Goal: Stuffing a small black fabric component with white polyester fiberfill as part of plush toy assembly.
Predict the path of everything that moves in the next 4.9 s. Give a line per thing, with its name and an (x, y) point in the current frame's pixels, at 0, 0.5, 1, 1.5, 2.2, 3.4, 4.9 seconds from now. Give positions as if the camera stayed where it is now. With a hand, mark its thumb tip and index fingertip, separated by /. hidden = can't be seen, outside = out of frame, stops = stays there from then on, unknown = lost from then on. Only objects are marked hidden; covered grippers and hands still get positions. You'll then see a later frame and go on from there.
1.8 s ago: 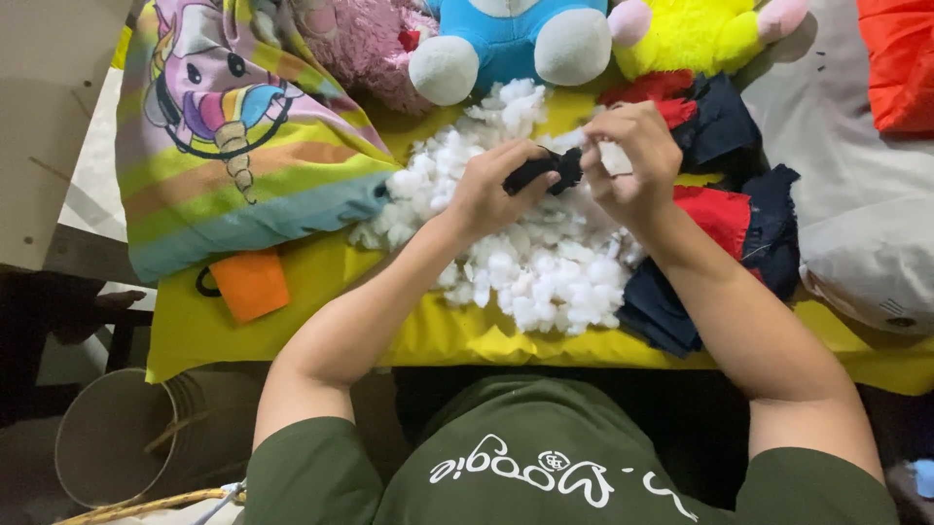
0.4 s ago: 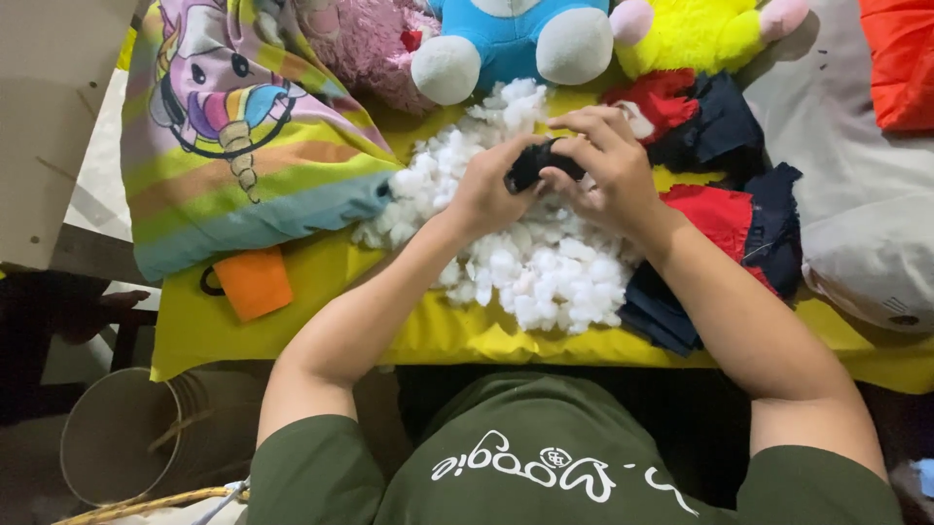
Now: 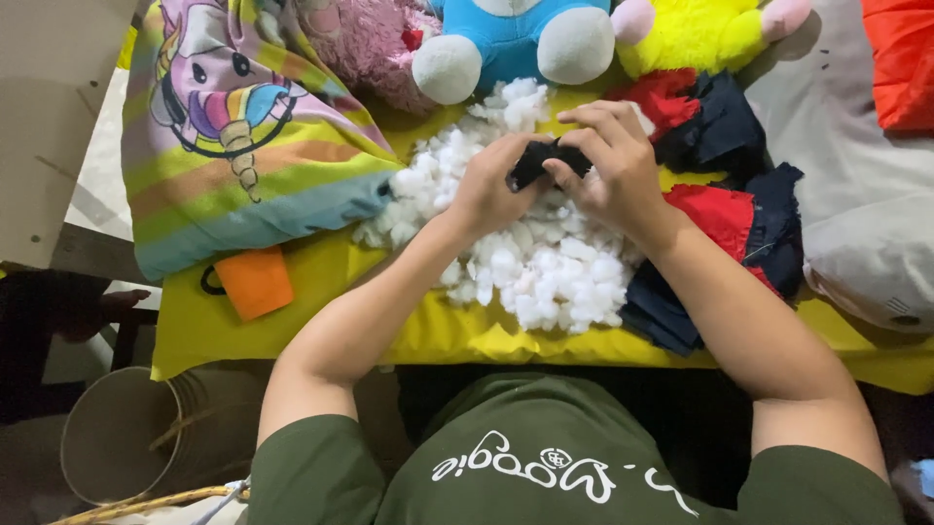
small black fabric pouch: (546, 160) (545, 160) (546, 162) (542, 162) (538, 168) (542, 162) (606, 121)
left hand: (553, 173)/(548, 145) (556, 176)/(553, 143) (550, 177)/(550, 140) (545, 165)/(552, 145) (542, 160)/(553, 159) (550, 164)/(548, 148) (611, 113)/(592, 109)
right hand: (546, 162)/(563, 147) (543, 152)/(572, 152) (541, 165)/(561, 156) (539, 164)/(562, 155) (540, 165)/(569, 171) (564, 167)/(558, 150) (827, 115)/(773, 111)

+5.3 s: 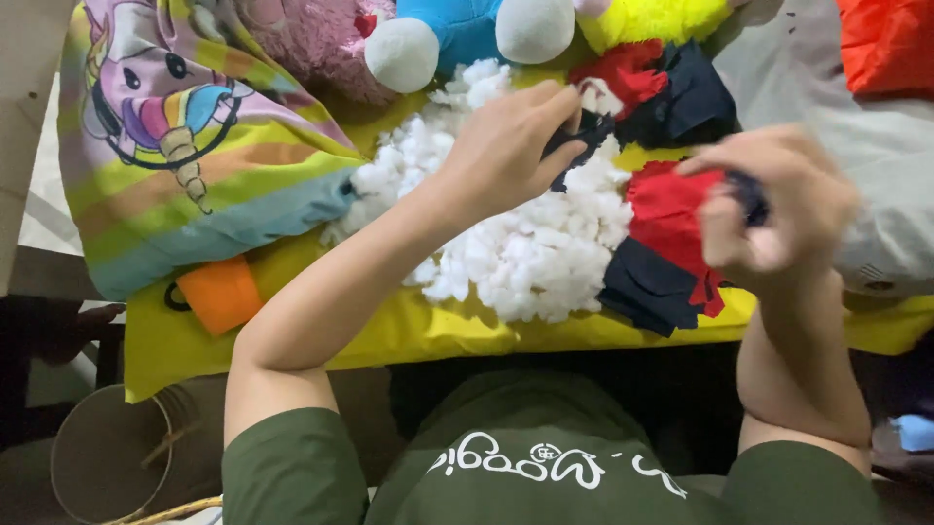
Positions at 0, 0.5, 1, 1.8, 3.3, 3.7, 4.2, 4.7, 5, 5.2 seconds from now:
small black fabric pouch: (578, 140) (665, 144) (663, 163) (673, 91) (681, 214) (671, 192) (665, 163) (656, 128) (664, 129) (666, 121)
left hand: (582, 144)/(562, 133) (675, 144)/(653, 131) (627, 50)/(623, 38) (621, 138)/(628, 110) (534, 154)/(546, 147) (507, 150)/(517, 149) (500, 142)/(529, 117) (627, 113)/(643, 72) (649, 121)/(664, 94) (655, 115)/(662, 111)
right hand: (730, 182)/(705, 163) (650, 173)/(676, 103) (652, 198)/(662, 155) (653, 121)/(666, 88) (658, 226)/(686, 248) (649, 194)/(672, 193) (610, 173)/(642, 117) (612, 145)/(654, 104) (614, 137)/(653, 100) (616, 131)/(649, 103)

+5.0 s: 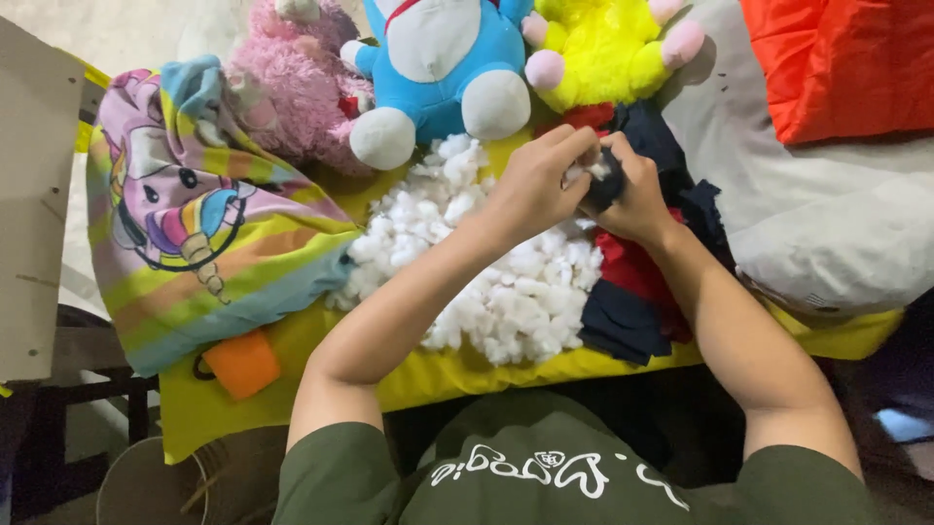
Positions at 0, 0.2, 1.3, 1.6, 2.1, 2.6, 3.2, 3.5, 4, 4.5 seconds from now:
small black fabric pouch: (604, 179) (606, 171) (600, 160) (602, 162) (616, 158) (608, 165) (597, 162) (590, 170) (578, 180) (603, 175)
left hand: (589, 175)/(597, 154) (594, 170)/(599, 167) (563, 146)/(557, 137) (576, 132)/(560, 122) (614, 181)/(609, 154) (612, 183)/(607, 168) (577, 158)/(581, 137) (568, 157)/(571, 150) (550, 173)/(563, 166) (579, 173)/(595, 164)
right hand: (564, 185)/(593, 153) (566, 179)/(591, 154) (584, 181)/(597, 125) (570, 169)/(596, 153) (594, 160)/(607, 141) (576, 172)/(607, 144) (580, 177)/(601, 142) (565, 186)/(591, 155) (566, 194)/(572, 166) (576, 182)/(588, 158)

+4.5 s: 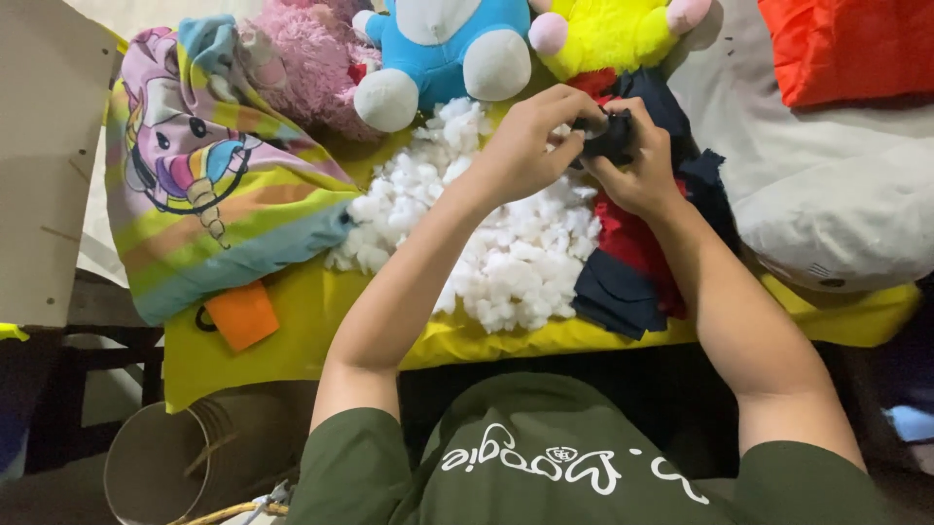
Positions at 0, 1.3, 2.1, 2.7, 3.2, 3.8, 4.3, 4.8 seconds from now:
small black fabric pouch: (607, 139) (653, 100) (535, 142) (600, 101) (543, 140) (527, 158) stops
left hand: (582, 134)/(598, 124) (568, 145)/(572, 140) (508, 161)/(510, 156) (518, 168)/(516, 163) (512, 164)/(514, 159) (496, 163)/(496, 160) (518, 172)/(513, 154) (509, 168)/(506, 150)
right hand: (581, 149)/(594, 124) (637, 94)/(676, 89) (516, 160)/(540, 128) (590, 120)/(623, 87) (538, 147)/(553, 120) (519, 174)/(515, 140) (519, 175)/(517, 126) (513, 176)/(526, 151)

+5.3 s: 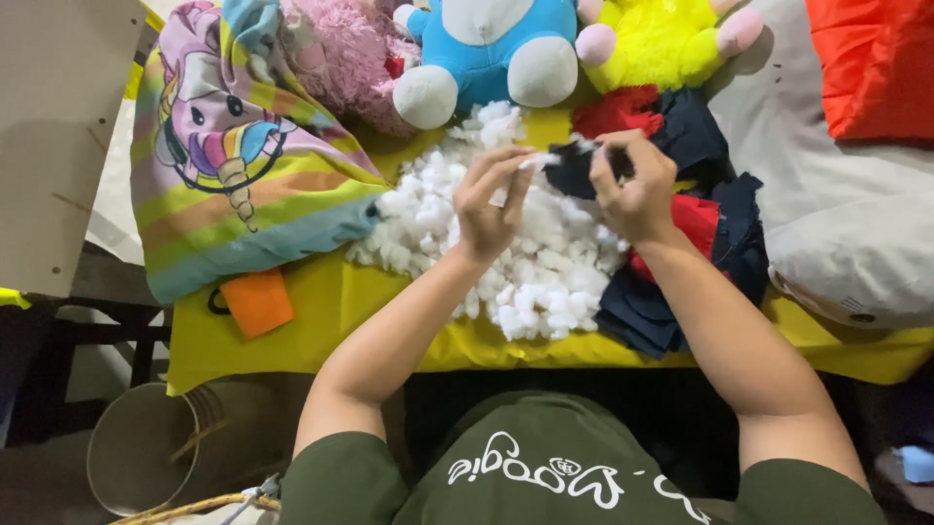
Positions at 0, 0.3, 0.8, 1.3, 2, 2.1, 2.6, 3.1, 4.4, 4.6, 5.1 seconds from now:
small black fabric pouch: (581, 169) (594, 150) (551, 179) (550, 181) (549, 178) (548, 179) (545, 182) (543, 184) (554, 174) (554, 169) (548, 177)
left hand: (531, 163)/(537, 158) (518, 178)/(516, 129) (562, 197)/(559, 156) (559, 193)/(561, 160) (554, 188)/(550, 152) (551, 189)/(551, 157) (545, 175)/(550, 159) (543, 164)/(549, 166) (555, 174)/(545, 156) stops
right hand: (598, 148)/(600, 154) (626, 140)/(622, 130) (583, 163)/(577, 162) (567, 173)/(571, 168) (556, 183)/(568, 166) (555, 183)/(571, 174) (548, 189)/(559, 177) (546, 198)/(561, 177) (568, 184)/(580, 145) (561, 180)/(579, 139) (558, 173)/(563, 152)

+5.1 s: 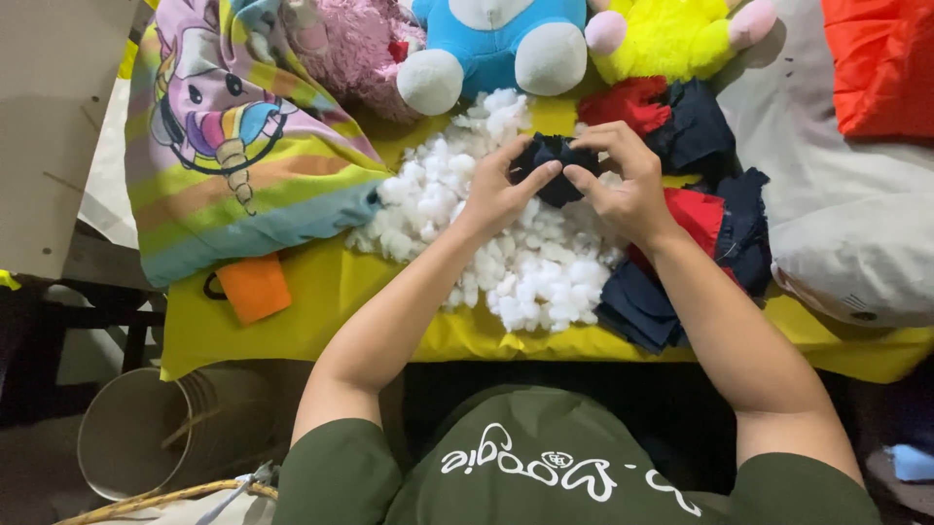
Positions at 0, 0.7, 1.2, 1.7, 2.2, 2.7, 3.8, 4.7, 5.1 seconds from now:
left hand: (554, 162)/(551, 148) (554, 167)/(550, 152) (559, 168)/(554, 151) (558, 172)/(550, 157) (558, 165)/(553, 149) (557, 162)/(555, 161) (541, 154)/(547, 148) (558, 168)/(552, 165) (555, 170)/(551, 172)
right hand: (566, 164)/(571, 143) (560, 171)/(570, 160) (550, 183)/(559, 179) (548, 188)/(554, 181) (554, 183)/(561, 180) (550, 186)/(550, 173) (592, 144)/(598, 147) (587, 161)/(577, 162) (611, 140)/(598, 140)

